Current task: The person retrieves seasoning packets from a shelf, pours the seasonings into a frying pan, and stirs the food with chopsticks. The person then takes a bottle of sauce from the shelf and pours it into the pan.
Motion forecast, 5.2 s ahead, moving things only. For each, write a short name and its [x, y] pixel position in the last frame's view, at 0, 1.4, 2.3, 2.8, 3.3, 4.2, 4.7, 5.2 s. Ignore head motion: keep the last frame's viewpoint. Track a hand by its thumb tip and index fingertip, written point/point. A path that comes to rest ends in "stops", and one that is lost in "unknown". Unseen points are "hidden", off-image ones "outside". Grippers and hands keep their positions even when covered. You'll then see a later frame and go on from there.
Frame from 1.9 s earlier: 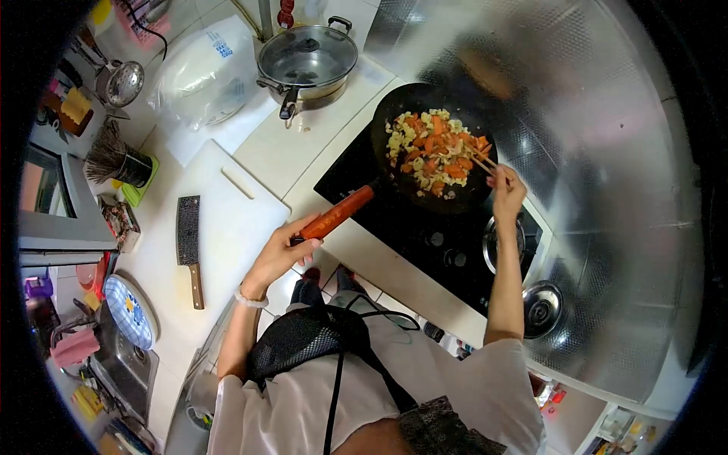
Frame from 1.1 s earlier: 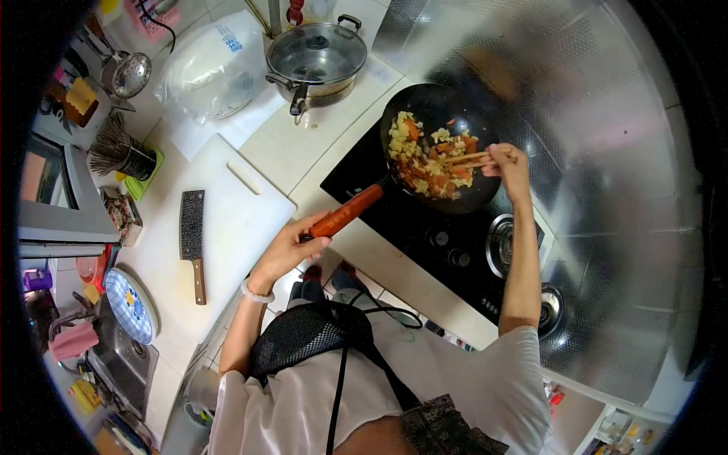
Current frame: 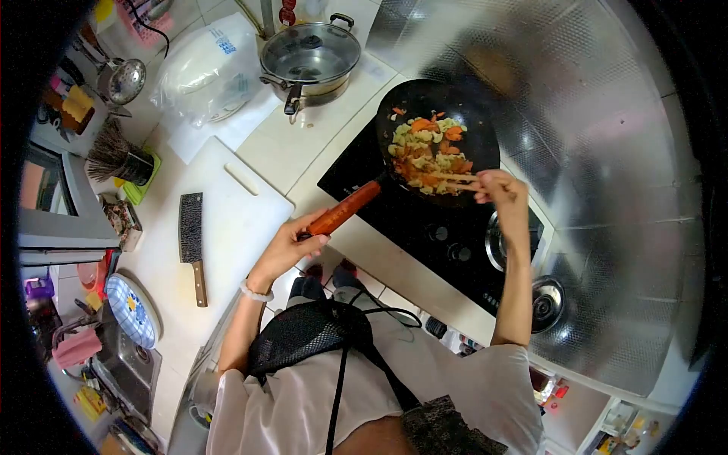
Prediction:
pair of wooden chopsticks: [457, 182] [459, 183] [473, 174] [491, 158] [435, 139] [472, 120] [436, 156] [478, 148]
right hand: [489, 170]/[480, 172] [484, 172]/[476, 173] [491, 160]/[484, 164] [516, 156]/[510, 157] [460, 142]/[454, 140] [497, 123]/[491, 126] [465, 155]/[457, 155] [503, 152]/[496, 152]

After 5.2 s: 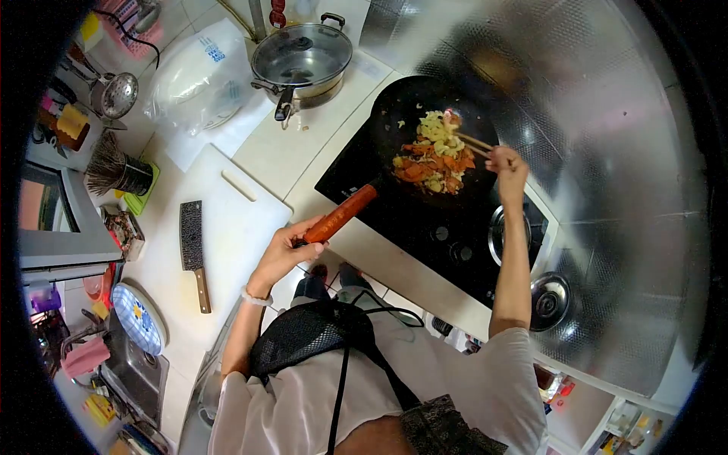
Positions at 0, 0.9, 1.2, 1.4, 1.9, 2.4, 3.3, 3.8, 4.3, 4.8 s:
pair of wooden chopsticks: [475, 146] [462, 139] [427, 156] [450, 137] [436, 131] [449, 136] [479, 140] [419, 148] [460, 146] [471, 180]
left hand: [324, 247]/[325, 217] [323, 247]/[323, 218] [325, 248]/[325, 217] [323, 248]/[323, 216] [324, 248]/[324, 220] [323, 249]/[324, 219] [321, 251]/[324, 216] [320, 251]/[324, 217] [317, 249]/[325, 218] [312, 232]/[322, 224]
right hand: [501, 148]/[495, 149] [476, 138]/[472, 139] [442, 151]/[441, 148] [464, 138]/[461, 137] [446, 138]/[446, 135] [474, 130]/[469, 133] [499, 146]/[491, 148] [439, 155]/[436, 151] [476, 149]/[474, 149] [494, 187]/[487, 187]

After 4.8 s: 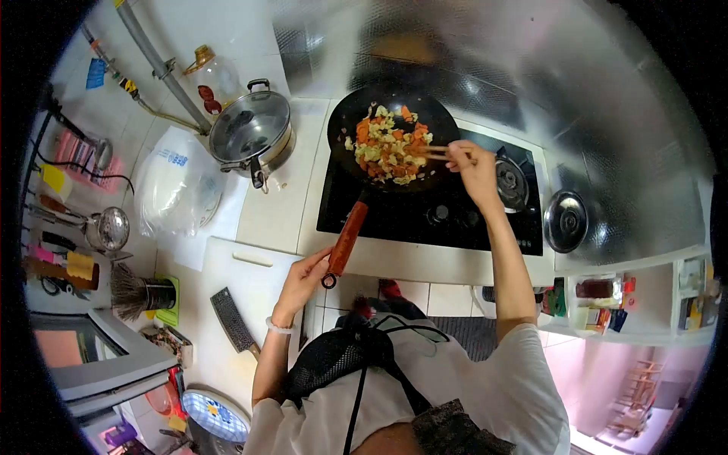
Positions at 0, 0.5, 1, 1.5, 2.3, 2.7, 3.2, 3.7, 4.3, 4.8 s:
pair of wooden chopsticks: [432, 152] [427, 176] [469, 147] [499, 178] [493, 189] [570, 210] [369, 243] [171, 297] [194, 318] [230, 322]
dark sauce bottle with gold cap: hidden hidden hidden hidden hidden hidden [577, 290] [205, 244] [225, 269] [258, 255]
left hand: [327, 262]/[333, 252] [368, 228]/[387, 222] [466, 182]/[485, 195] [503, 212]/[506, 221] [500, 227]/[506, 226] [566, 276]/[568, 256] [386, 304]/[422, 267] [214, 340]/[246, 294] [231, 354]/[260, 311] [254, 343]/[282, 305]
right hand: [453, 147]/[449, 150] [430, 232]/[436, 217] [649, 289]/[660, 275] unknown

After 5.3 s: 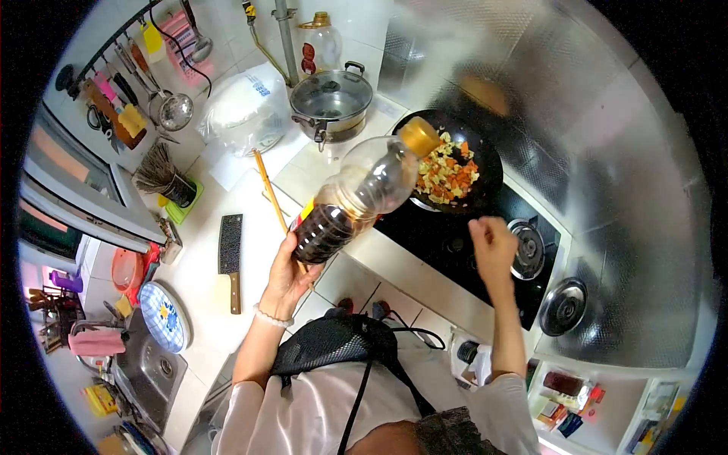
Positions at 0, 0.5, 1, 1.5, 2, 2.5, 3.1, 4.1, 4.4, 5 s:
pair of wooden chopsticks: [274, 202] [287, 188] [278, 184] [295, 174] [294, 168] [281, 163] [297, 173] [364, 180] [338, 170] [254, 205]
dark sauce bottle with gold cap: [362, 191] [384, 197] [383, 197] [385, 187] [385, 187] [377, 181] [393, 197] [443, 201] [513, 197] [560, 175]
left hand: [290, 231]/[315, 223] [310, 223]/[329, 209] [318, 226]/[327, 205] [298, 208]/[333, 208] [290, 201]/[337, 214] [287, 200]/[334, 203] [297, 205]/[341, 213] [346, 200]/[399, 225] [361, 203]/[382, 220] [290, 233]/[301, 239]
right hand: [471, 224]/[481, 224] [457, 153]/[466, 143] [464, 147]/[476, 153] [468, 169]/[452, 110] [447, 177]/[462, 113] [473, 151]/[464, 91] [485, 168]/[481, 132] [432, 270]/[442, 163] [474, 242]/[517, 169] [557, 207]/[579, 169]

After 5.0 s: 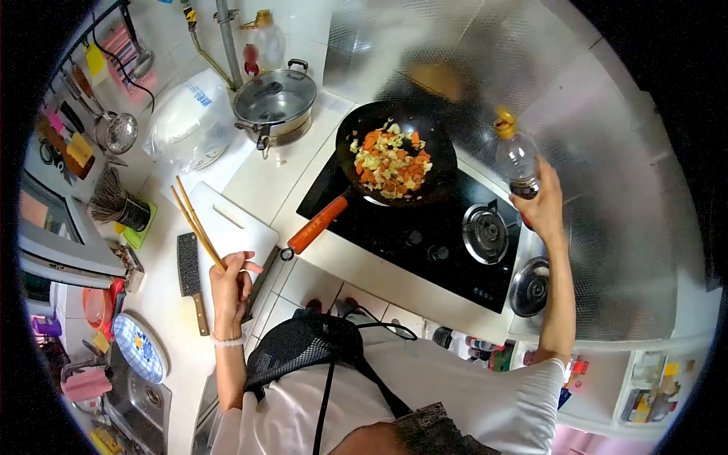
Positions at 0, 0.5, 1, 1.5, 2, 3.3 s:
pair of wooden chopsticks: [200, 227] [204, 231] [201, 236] [200, 235] [200, 232] [189, 240]
dark sauce bottle with gold cap: [518, 162] [508, 165] [498, 166] [489, 168] [477, 165] [452, 125]
left hand: [239, 252]/[252, 256] [243, 256]/[255, 259] [239, 259]/[251, 262] [238, 258]/[248, 262] [236, 256]/[247, 259] [225, 258]/[235, 261]
right hand: [517, 194]/[538, 154] [517, 196]/[531, 157] [512, 198]/[518, 156] [511, 201]/[513, 155] [503, 198]/[500, 151] [472, 158]/[470, 113]

